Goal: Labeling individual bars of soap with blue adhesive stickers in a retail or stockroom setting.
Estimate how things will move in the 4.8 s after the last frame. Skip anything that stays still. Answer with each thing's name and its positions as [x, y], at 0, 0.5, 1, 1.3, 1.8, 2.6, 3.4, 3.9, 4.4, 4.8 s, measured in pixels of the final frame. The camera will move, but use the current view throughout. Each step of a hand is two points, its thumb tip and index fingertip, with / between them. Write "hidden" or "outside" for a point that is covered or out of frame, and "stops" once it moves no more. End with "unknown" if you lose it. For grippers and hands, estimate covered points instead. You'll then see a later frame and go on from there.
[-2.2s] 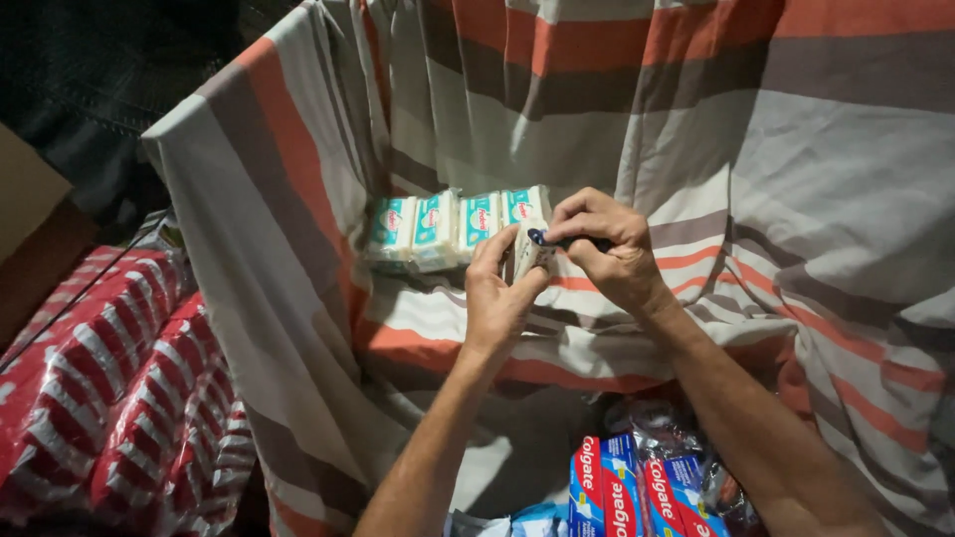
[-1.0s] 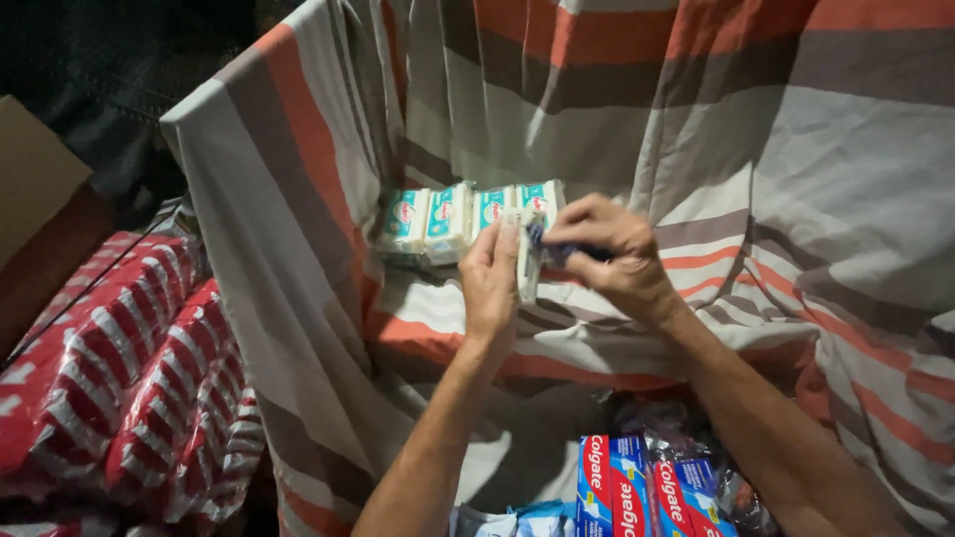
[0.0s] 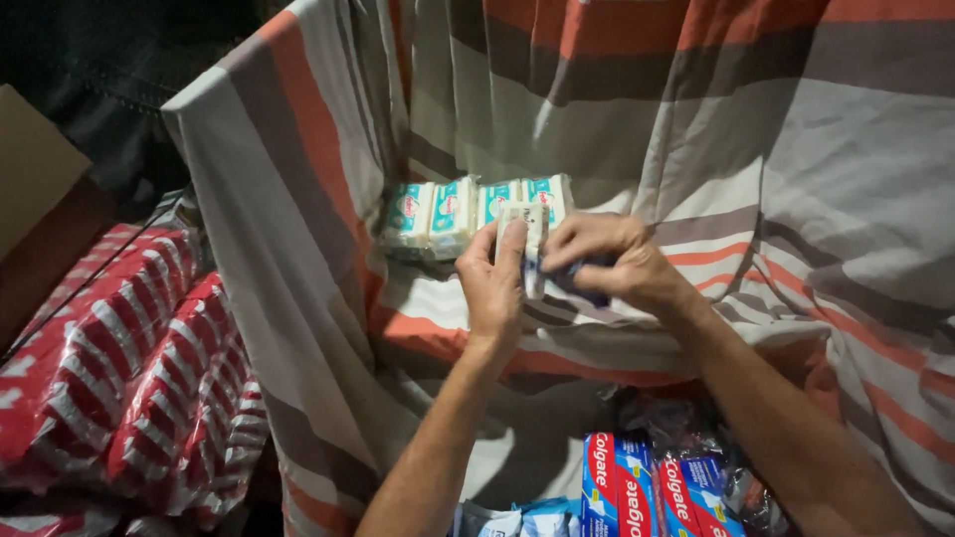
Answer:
cream wrapped soap bar: [527, 249] [525, 254] [529, 253] [537, 264] [523, 253] [559, 262] [530, 255] [526, 254] [534, 266] [537, 261]
small blue cloth: [571, 276] [553, 266] [550, 280] [562, 244] [550, 268] [593, 223] [559, 289] [558, 293] [566, 259] [566, 258]
left hand: [519, 218]/[518, 214] [500, 213]/[529, 219] [507, 211]/[536, 221] [515, 213]/[543, 220] [491, 204]/[526, 214] [565, 239]/[562, 213] [509, 219]/[518, 219] [504, 219]/[511, 215] [523, 220]/[524, 214] [527, 222]/[534, 225]
right hand: [557, 280]/[545, 270] [550, 274]/[527, 264] [545, 289]/[525, 281] [562, 250]/[539, 235] [553, 275]/[532, 255] [605, 224]/[576, 215] [550, 303]/[533, 286] [548, 305]/[531, 297] [564, 258]/[544, 240] [561, 257]/[544, 245]

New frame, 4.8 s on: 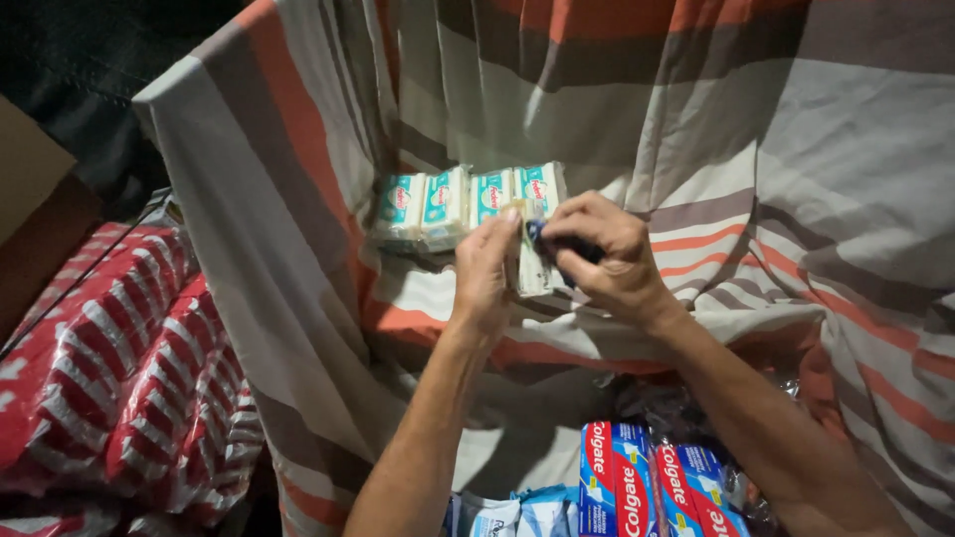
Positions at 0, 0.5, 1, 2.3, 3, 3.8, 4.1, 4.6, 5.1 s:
cream wrapped soap bar: [533, 252] [526, 239] [534, 241] [499, 235] [501, 233] [512, 235] [538, 250] [523, 247] [526, 247]
small blue cloth: [561, 248] [554, 271] [548, 288] [540, 253] [522, 279] [554, 277] [574, 233] [571, 250] [546, 279]
left hand: [521, 213]/[528, 216] [533, 218]/[519, 208] [516, 220]/[523, 200] [478, 212]/[491, 200] [476, 212]/[486, 198] [509, 214]/[503, 203] [523, 218]/[537, 196] [531, 214]/[528, 206] [513, 212]/[516, 204]
right hand: [556, 247]/[539, 235] [542, 282]/[533, 271] [524, 291]/[517, 287] [539, 263]/[536, 272] [525, 288]/[508, 284] [543, 285]/[532, 276] [571, 235]/[555, 221] [560, 247]/[546, 236] [540, 291]/[522, 281]

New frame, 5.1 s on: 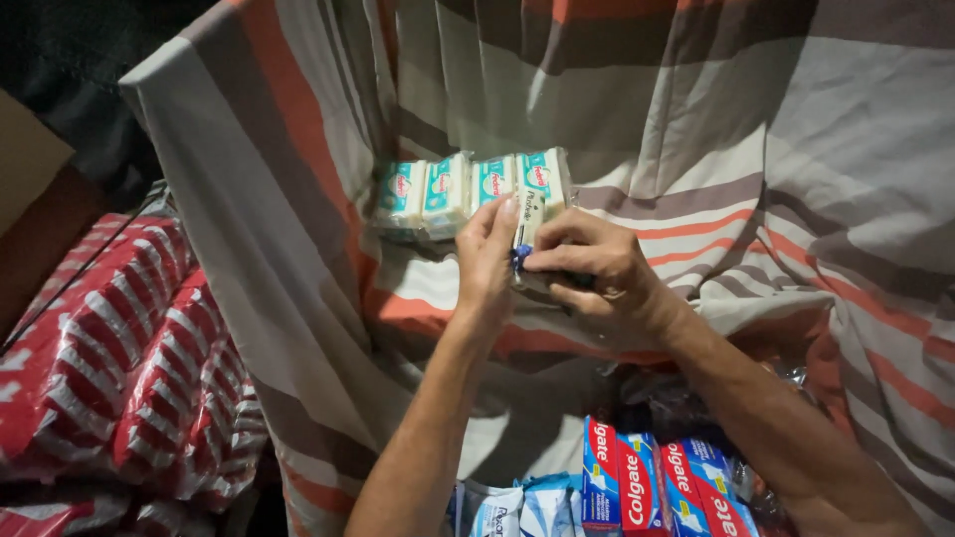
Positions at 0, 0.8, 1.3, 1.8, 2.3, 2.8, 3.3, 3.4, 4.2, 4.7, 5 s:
cream wrapped soap bar: [528, 234] [525, 229] [535, 232] [554, 227] [539, 217] [554, 219] [544, 223] [543, 216] [549, 225] [546, 228] [540, 222]
small blue cloth: [548, 267] [558, 254] [572, 235] [603, 207] [588, 220] [617, 198] [594, 192] [565, 219] [614, 190] [603, 203] [597, 209]
left hand: [514, 198]/[518, 191] [535, 203]/[518, 193] [535, 227]/[518, 187] [544, 244]/[549, 196] [534, 221]/[508, 186] [533, 205]/[536, 194] [527, 207]/[534, 192] [519, 212]/[531, 201] [534, 230]/[548, 197] [533, 234]/[547, 194] [519, 226]/[530, 193]
right hand: [542, 279]/[523, 269] [550, 268]/[532, 252] [569, 237]/[549, 224] [599, 204]/[582, 196] [572, 211]/[557, 193] [577, 206]/[592, 167] [607, 194]/[588, 165] [566, 220]/[552, 197] [621, 193]/[603, 174] [603, 204]/[582, 187] [599, 205]/[585, 184]

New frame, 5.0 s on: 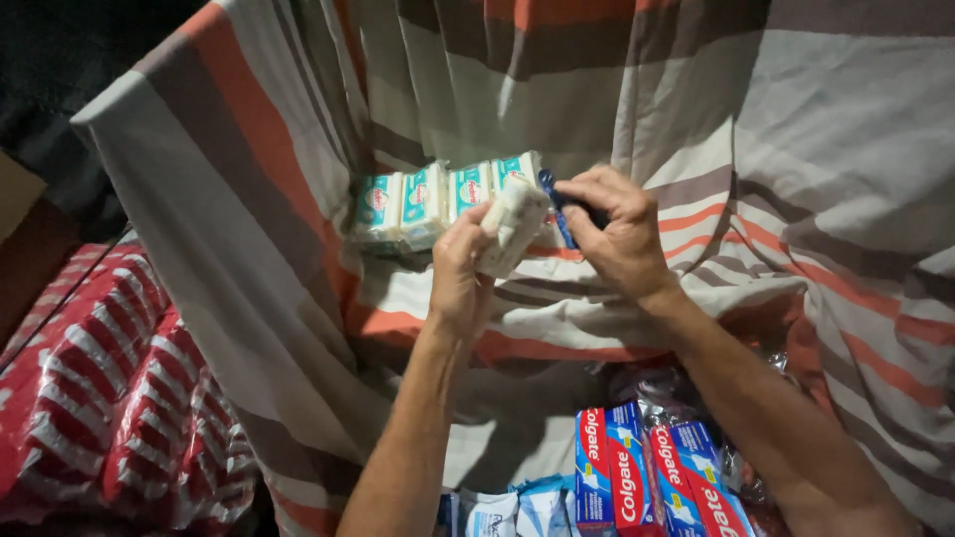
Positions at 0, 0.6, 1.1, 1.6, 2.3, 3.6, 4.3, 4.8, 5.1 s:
cream wrapped soap bar: [513, 227] [520, 217] [526, 219] [532, 217] [515, 229] [535, 249] [513, 232] [481, 213] [476, 217]
small blue cloth: [567, 210] [554, 268] [568, 243] [575, 214] [557, 226] [572, 205] [541, 232] [504, 262] [498, 275]
left hand: [493, 232]/[502, 198] [510, 214]/[503, 191] [515, 214]/[505, 190] [516, 216]/[512, 192] [496, 210]/[510, 201] [556, 252]/[556, 242] [500, 199]/[523, 210] [481, 194]/[493, 199] [471, 197]/[484, 212]
right hand: [569, 207]/[553, 186] [530, 261]/[514, 239] [539, 231]/[528, 212] [562, 211]/[554, 184] [554, 230]/[536, 213] [574, 214]/[553, 201] [539, 235]/[527, 221] [522, 274]/[500, 269] [514, 285]/[482, 278]

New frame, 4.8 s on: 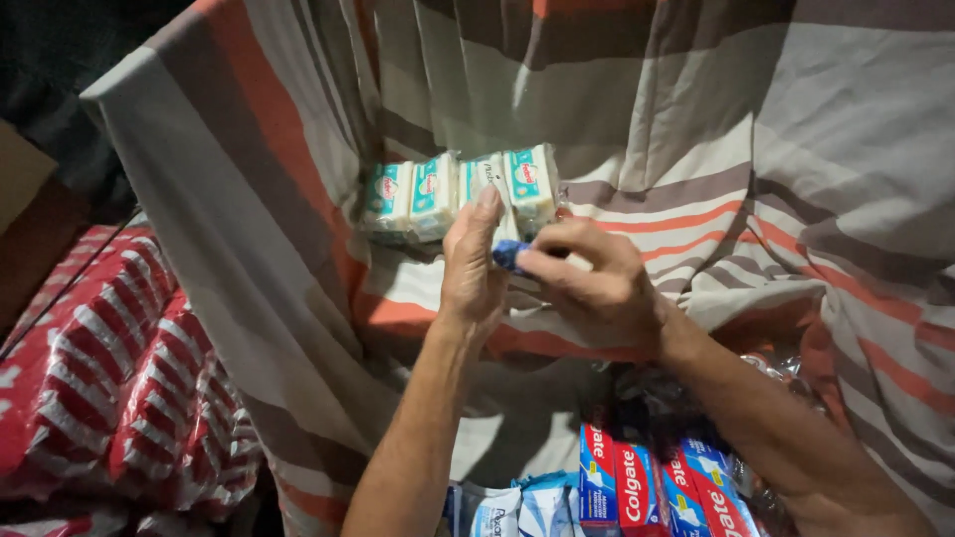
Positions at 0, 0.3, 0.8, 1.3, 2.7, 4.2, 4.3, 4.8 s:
cream wrapped soap bar: [494, 206] [489, 210] [490, 211] [513, 218] [499, 210] [540, 219] [539, 215] [551, 211]
small blue cloth: [518, 257] [511, 270] [512, 268] [567, 208] [543, 238] [591, 200] [576, 225] [586, 210]
left hand: [495, 186]/[507, 192] [485, 189]/[497, 205] [486, 166]/[504, 191] [517, 196]/[537, 212] [475, 192]/[509, 186] [536, 217]/[537, 181] [537, 212]/[535, 173] [551, 223]/[540, 172]
right hand: [536, 269]/[514, 264] [527, 280]/[495, 272] [520, 279]/[500, 271] [570, 208]/[563, 189] [549, 247]/[534, 236] [592, 199]/[574, 174] [569, 216]/[547, 189] [577, 200]/[574, 171]

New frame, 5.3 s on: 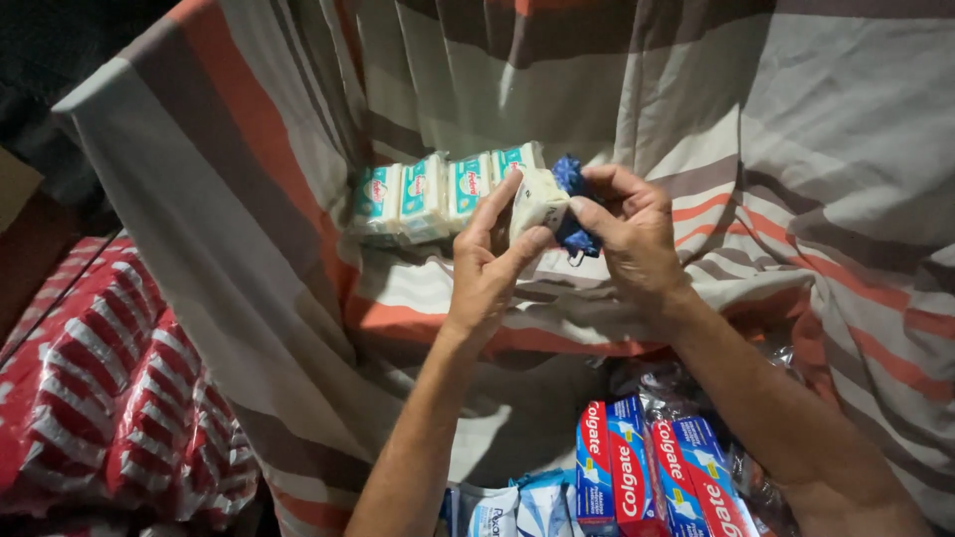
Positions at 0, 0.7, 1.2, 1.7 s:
cream wrapped soap bar: [537, 209] [484, 216] [398, 249] [402, 264]
small blue cloth: [576, 209] [552, 233] [574, 236] [581, 239]
left hand: [547, 230]/[517, 171] [510, 210]/[470, 184] [405, 261]/[382, 245] [399, 282]/[394, 272]
right hand: [567, 202]/[575, 178] [547, 242]/[529, 231] [579, 246]/[561, 235] [583, 248]/[567, 240]

